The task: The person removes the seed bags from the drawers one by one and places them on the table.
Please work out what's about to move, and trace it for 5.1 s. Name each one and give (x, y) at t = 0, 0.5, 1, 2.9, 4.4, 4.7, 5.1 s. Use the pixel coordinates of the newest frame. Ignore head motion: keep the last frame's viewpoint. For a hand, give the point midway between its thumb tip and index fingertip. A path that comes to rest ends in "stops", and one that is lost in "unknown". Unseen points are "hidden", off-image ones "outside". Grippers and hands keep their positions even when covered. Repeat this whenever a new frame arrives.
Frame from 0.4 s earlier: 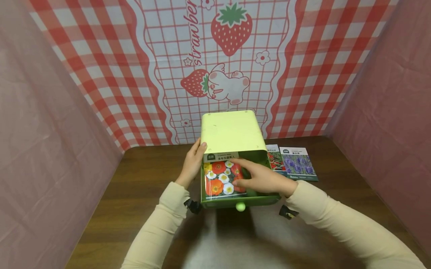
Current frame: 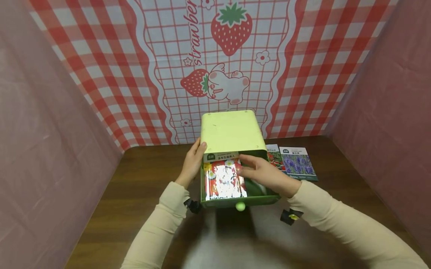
red and white poppy seed bag: (224, 177) (225, 176) (226, 176) (277, 146) hidden (323, 160) (322, 163)
right hand: (241, 162) (245, 165) (244, 167) (302, 144) unknown

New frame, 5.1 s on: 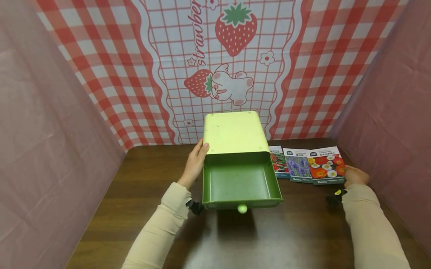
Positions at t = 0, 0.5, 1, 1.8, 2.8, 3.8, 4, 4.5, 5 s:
right hand: (347, 167) (344, 169) (344, 173) (340, 165) (284, 149) (256, 210) (252, 212) (246, 214) (245, 208)

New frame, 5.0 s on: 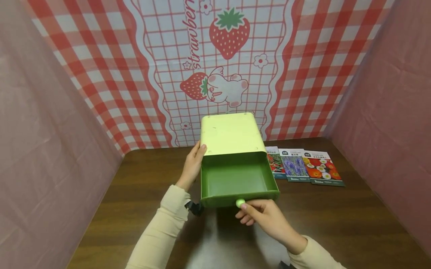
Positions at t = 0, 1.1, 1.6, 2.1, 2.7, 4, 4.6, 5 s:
green drawer with round knob: (238, 180) (235, 164) (233, 160) stops
green drawer with round knob: hidden (225, 176) (225, 176) (225, 176) (232, 174) (233, 179) (237, 186) (238, 193)
right hand: (242, 207) (236, 170) (235, 165) (236, 174) (237, 179) (234, 182) (238, 200) (241, 211)

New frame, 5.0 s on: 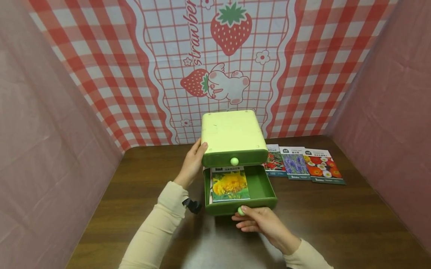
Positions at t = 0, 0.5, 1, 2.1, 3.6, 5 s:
yellow sunflower seed bag: (230, 185) (230, 185) (230, 185) (230, 185) (229, 194) (227, 195)
right hand: (242, 209) (242, 219) (242, 223) (255, 205) (239, 191) (245, 179)

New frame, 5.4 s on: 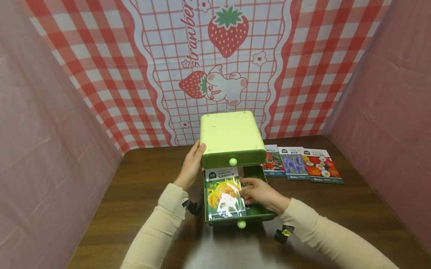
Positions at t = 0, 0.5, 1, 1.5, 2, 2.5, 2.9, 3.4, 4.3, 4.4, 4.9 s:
yellow sunflower seed bag: (225, 194) (226, 193) (229, 191) (241, 201) (264, 199) (288, 181) (295, 173) (285, 186) (281, 192) stops
right hand: (243, 186) (243, 191) (247, 185) (259, 193) (282, 191) (306, 177) (310, 174) (301, 185) (294, 192) stops

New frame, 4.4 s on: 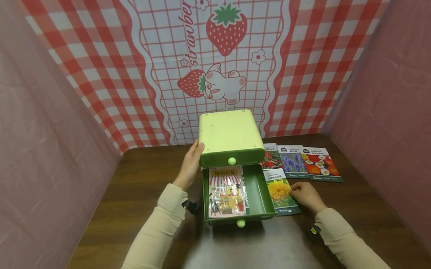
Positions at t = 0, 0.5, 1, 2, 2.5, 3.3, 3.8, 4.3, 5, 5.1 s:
right hand: (293, 191) (294, 192) (295, 188) (257, 175) (239, 184) (235, 190) (234, 189) (235, 183) (244, 177) (244, 179)

